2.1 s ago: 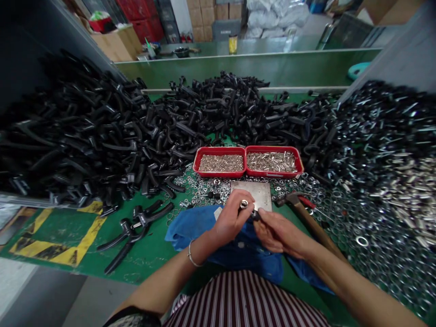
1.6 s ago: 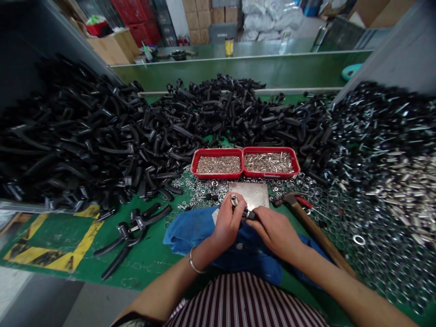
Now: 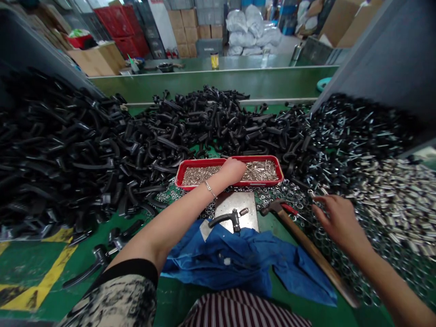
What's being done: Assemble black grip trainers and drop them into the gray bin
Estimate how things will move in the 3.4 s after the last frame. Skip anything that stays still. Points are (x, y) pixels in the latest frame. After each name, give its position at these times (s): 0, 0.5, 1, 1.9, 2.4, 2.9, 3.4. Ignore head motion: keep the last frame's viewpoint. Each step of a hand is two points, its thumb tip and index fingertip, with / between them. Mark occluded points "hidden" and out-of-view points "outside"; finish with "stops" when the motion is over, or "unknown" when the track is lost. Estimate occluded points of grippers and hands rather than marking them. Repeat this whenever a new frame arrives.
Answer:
wooden-handled claw hammer: (308, 247) (298, 228) (290, 235) (283, 221) stops
black grip handle with adjuster: (229, 218) (233, 219) (236, 222) (235, 221) (236, 215) (241, 229) (250, 246)
black hooked grip handle: hidden hidden hidden hidden hidden (203, 201) (228, 227)
left hand: (241, 173)/(241, 175) (241, 202)/(239, 203) (240, 212)/(235, 215) (235, 221)/(226, 193) (174, 146)/(178, 146) (210, 200)/(213, 195) (233, 215)/(234, 224)
right hand: (310, 209)/(310, 203) (290, 227)/(290, 224) (280, 234)/(277, 222) (248, 221)/(241, 213) (246, 212)/(246, 207) (244, 210)/(238, 217) (244, 223)/(247, 227)

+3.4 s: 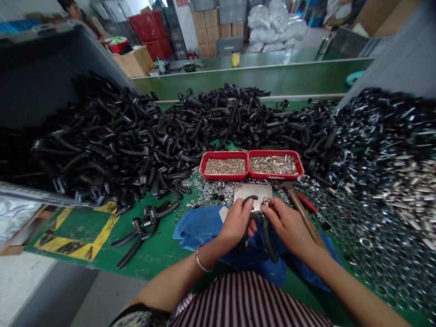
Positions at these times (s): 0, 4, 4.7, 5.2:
black grip handle with adjuster: (267, 233) (253, 212) (256, 205) (253, 213)
black hooked grip handle: (248, 211) (244, 202) (251, 196) (246, 200)
blue cloth: (251, 253) (251, 253) (257, 254) (260, 257)
left hand: (254, 199)/(253, 209) (235, 229)/(230, 231) (252, 205)/(257, 190) (265, 183)/(262, 179)
right hand: (264, 207)/(266, 212) (299, 266)/(295, 268) (253, 267)/(245, 264) (285, 180)/(284, 182)

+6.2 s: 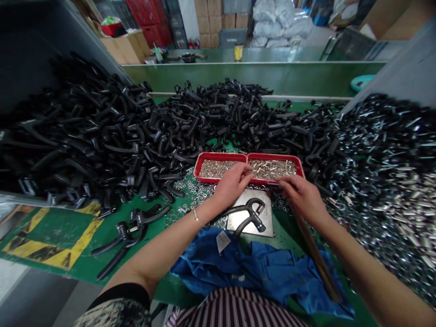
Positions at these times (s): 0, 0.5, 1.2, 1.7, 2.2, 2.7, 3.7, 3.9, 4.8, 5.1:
wooden-handled claw hammer: (311, 245) (311, 245) (311, 245) (305, 229) (305, 235) (282, 237) (285, 272) stops
red-handled screwdriver: (308, 215) (308, 215) (308, 215) (308, 215) (308, 215) (308, 215) (320, 201) (298, 198) (274, 188) (272, 201)
black grip handle with adjuster: (249, 221) (249, 221) (251, 221) (255, 220) (255, 223) (256, 221) (244, 216) stops
black hooked grip handle: (243, 208) (244, 207) (251, 204) (255, 204) (250, 205) (248, 208) (257, 221) stops
left hand: (253, 175)/(253, 173) (239, 204)/(238, 206) (251, 206)/(248, 208) (256, 213)/(253, 212) (253, 224)/(257, 210) (252, 222)/(246, 193) (251, 218)/(250, 203) (247, 220)/(246, 206) (248, 225)/(244, 208) (248, 225)/(243, 208)
right hand: (279, 183)/(274, 183) (268, 202)/(268, 206) (266, 204)/(266, 205) (296, 219)/(301, 215) (293, 231)/(287, 208) (281, 235)/(273, 212) (306, 206)/(310, 205) (288, 199)/(286, 199) (270, 188)/(266, 192) (266, 201)/(266, 200)

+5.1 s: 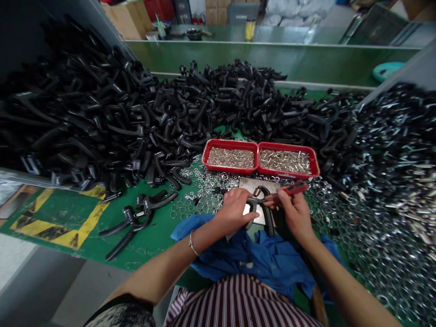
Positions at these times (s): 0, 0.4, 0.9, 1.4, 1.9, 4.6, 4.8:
red-handled screwdriver: (287, 193) (276, 189) (295, 186) (287, 191) (266, 187) hidden hidden
right hand: (280, 192)/(279, 191) (265, 194)/(268, 193) (283, 189)/(281, 187) (277, 190)/(274, 191) (257, 193)/(260, 193) unknown

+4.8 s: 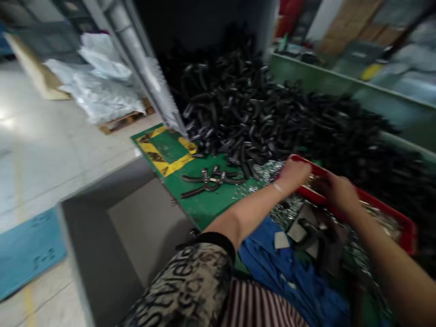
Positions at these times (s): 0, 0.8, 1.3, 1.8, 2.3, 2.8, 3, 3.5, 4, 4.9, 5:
wooden-handled claw hammer: outside outside outside outside outside outside outside outside outside (421, 313) (428, 309)
black grip handle with adjuster: (308, 231) (308, 231) (308, 231) (309, 241) (309, 241) (306, 243) (309, 242) (316, 243) (318, 238) stops
black hooked grip handle: (323, 240) (323, 240) (323, 240) (330, 251) (332, 253) (328, 257) (325, 259) (332, 257) stops
left hand: (317, 178)/(314, 170) (305, 172)/(307, 172) (315, 175)/(316, 176) (336, 238)/(325, 234) (337, 242)/(327, 237) (328, 238)/(329, 240) (325, 233)/(332, 240) (327, 238)/(333, 238) (318, 183)/(316, 183) (309, 191)/(305, 192) (302, 196)/(295, 197)
right hand: (320, 178)/(319, 182) (328, 182)/(323, 180) (328, 182)/(324, 182) (354, 201)/(349, 196) (351, 248)/(348, 251) (336, 242)/(334, 244) (329, 241)/(332, 245) (331, 245)/(332, 244) (373, 297)/(371, 298) (398, 313)/(379, 303) (399, 305)/(377, 292)

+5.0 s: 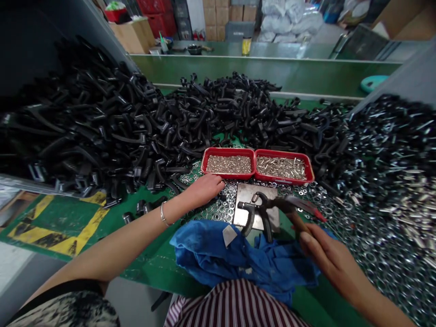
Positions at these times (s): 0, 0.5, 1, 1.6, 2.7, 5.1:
wooden-handled claw hammer: (305, 234) (294, 232) (303, 240) (302, 241) (304, 238) hidden
black grip handle with adjuster: (250, 213) (250, 213) (250, 213) (249, 211) (249, 212) (133, 225)
black hooked grip handle: (266, 218) (266, 218) (266, 218) (266, 216) (265, 217) (151, 208)
left hand: (221, 186)/(220, 189) (219, 164)/(220, 165) (229, 157)/(229, 158) (259, 189)/(258, 191) (265, 193)/(263, 195) (151, 222)/(153, 216)
right hand: (302, 236)/(295, 231) (287, 229)/(292, 237) (292, 226)/(288, 233) (292, 219)/(284, 223) (297, 217)/(287, 219) unknown

